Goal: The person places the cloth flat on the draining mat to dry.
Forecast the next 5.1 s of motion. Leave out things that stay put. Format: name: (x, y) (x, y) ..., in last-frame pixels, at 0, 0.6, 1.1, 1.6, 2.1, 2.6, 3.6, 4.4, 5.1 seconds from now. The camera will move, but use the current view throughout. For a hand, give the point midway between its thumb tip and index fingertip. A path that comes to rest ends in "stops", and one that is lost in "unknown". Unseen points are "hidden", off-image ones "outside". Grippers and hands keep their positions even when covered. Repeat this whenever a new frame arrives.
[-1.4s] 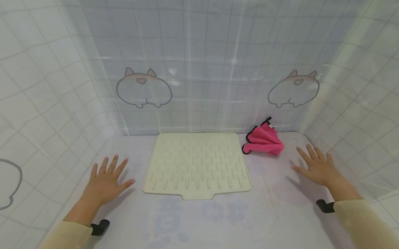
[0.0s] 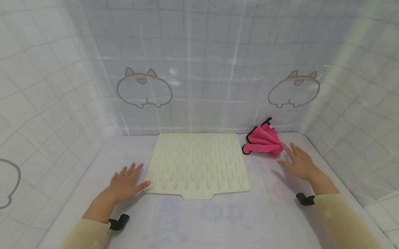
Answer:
pink cloth with black trim: (264, 139) (264, 139) (264, 139) (264, 139) (264, 142) (268, 146) (260, 141) (235, 140) (212, 142)
left hand: (139, 175) (144, 177) (145, 180) stops

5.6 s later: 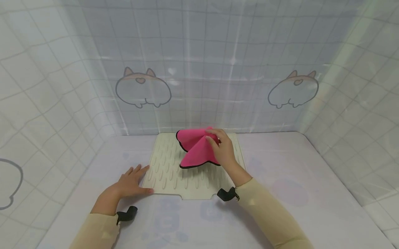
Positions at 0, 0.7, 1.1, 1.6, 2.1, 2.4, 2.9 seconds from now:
pink cloth with black trim: (199, 147) (196, 163) (196, 163) (199, 164) stops
right hand: (200, 135) (193, 157) (193, 157) (206, 147) (210, 144) (208, 143) (205, 144)

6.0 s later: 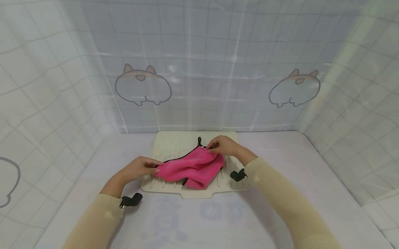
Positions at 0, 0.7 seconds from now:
right hand: (202, 151) (207, 140)

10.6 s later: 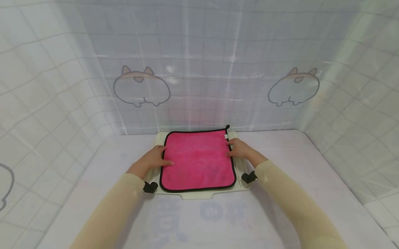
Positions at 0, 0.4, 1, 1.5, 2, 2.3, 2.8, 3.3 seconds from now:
left hand: (163, 155) (162, 155) (171, 141) (180, 143) (180, 143) (175, 143) (169, 151) (169, 171)
right hand: (221, 150) (223, 150) (216, 136) (205, 143) (208, 139) (210, 140) (215, 148) (216, 168)

